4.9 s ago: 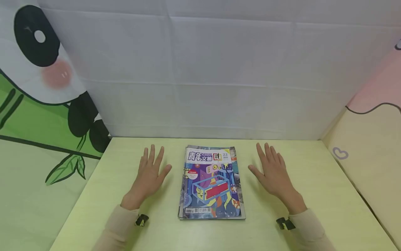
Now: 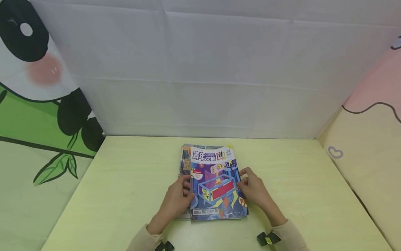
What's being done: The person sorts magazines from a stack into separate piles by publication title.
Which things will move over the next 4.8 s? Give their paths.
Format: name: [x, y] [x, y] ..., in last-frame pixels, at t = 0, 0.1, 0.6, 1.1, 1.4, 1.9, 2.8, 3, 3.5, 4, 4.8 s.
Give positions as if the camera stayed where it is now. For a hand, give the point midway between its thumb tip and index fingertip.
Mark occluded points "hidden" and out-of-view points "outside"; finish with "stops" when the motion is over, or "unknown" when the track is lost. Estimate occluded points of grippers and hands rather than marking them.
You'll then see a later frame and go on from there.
purple illustrated magazine with white header: [217, 181] [217, 181] [225, 178] [237, 171] [247, 169] [261, 169] [273, 171] [275, 173] [277, 177] [276, 181] [276, 181]
left hand: [187, 185] [188, 185] [196, 180] [208, 175] [218, 173] [231, 171] [244, 179] [248, 182] [250, 186] stops
right hand: [232, 178] [233, 178] [241, 172] [255, 167] [264, 166] [278, 166] [290, 170] [292, 171] [292, 173] [292, 177] [290, 179]

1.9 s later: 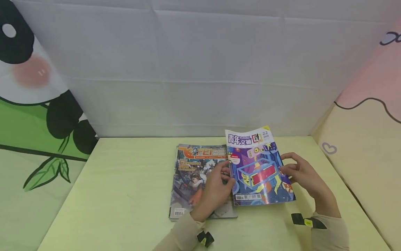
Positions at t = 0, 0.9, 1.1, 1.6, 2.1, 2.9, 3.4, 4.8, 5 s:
purple illustrated magazine with white header: [256, 167] [268, 169] [270, 171] [272, 175] [272, 179] stops
left hand: [227, 170] [240, 177] [244, 180] [246, 184] [247, 187] [246, 187] [243, 181] [190, 153] [183, 152]
right hand: [273, 164] [284, 167] [286, 168] [287, 170] [287, 174] [285, 176] [279, 171] [233, 168] [229, 171]

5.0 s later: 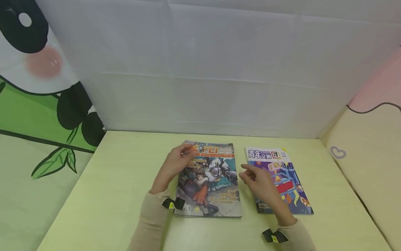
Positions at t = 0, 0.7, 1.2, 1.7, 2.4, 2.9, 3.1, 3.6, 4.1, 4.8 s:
comic magazine with orange title: [209, 178] [209, 178] [209, 178] [209, 178] [209, 178] [210, 177] [209, 177] [211, 177] [201, 176] [182, 173]
left hand: [190, 149] [176, 155] [178, 161] [179, 162] [180, 162] [179, 163] [177, 163] [178, 166] [169, 166] [150, 163]
right hand: [234, 170] [229, 175] [228, 177] [228, 179] [230, 179] [229, 176] [230, 175] [230, 173] [223, 172] [204, 169]

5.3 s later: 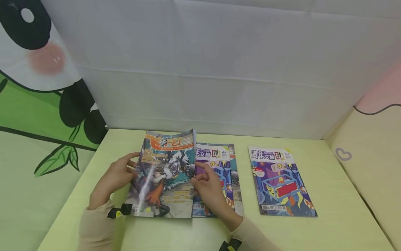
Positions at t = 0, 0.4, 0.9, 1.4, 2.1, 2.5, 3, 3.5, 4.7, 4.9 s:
comic magazine with orange title: [165, 174] [153, 175] [144, 179] stops
left hand: [133, 163] [119, 166] [111, 170] unknown
right hand: [187, 170] [174, 171] [164, 174] [165, 178] [160, 182] [160, 181] [165, 178] [188, 172] [225, 168] [226, 169]

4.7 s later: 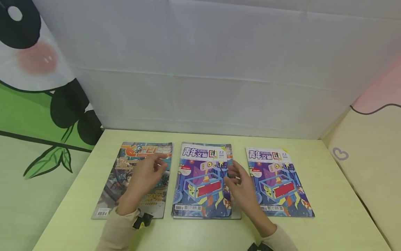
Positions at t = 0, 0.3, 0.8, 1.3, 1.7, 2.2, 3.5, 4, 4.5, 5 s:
purple illustrated magazine with white header: [203, 180] [203, 180] [203, 180] [203, 180] [203, 180] [204, 181] [214, 183] [216, 183] [218, 183] [224, 182]
left hand: [162, 161] [166, 163] [171, 169] [174, 174] [175, 176] [176, 177] [186, 181] [188, 181] [189, 181] [195, 179]
right hand: [222, 169] [223, 169] [222, 171] [221, 173] [222, 173] [222, 174] [230, 177] [231, 178] [233, 178] [238, 177]

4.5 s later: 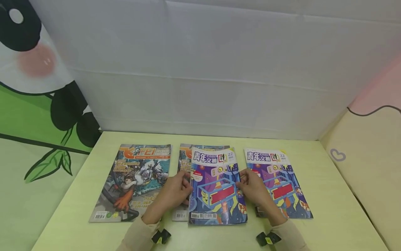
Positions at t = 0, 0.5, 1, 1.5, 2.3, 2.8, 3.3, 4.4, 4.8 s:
purple illustrated magazine with white header: [216, 185] [222, 184] [232, 180] [251, 178] [276, 178] [279, 180] stops
left hand: [188, 182] [194, 181] [201, 179] [220, 178] [242, 180] [248, 185] stops
right hand: [231, 180] [237, 178] [249, 174] [269, 171] [290, 171] [290, 172] [293, 173] [295, 174] [293, 170]

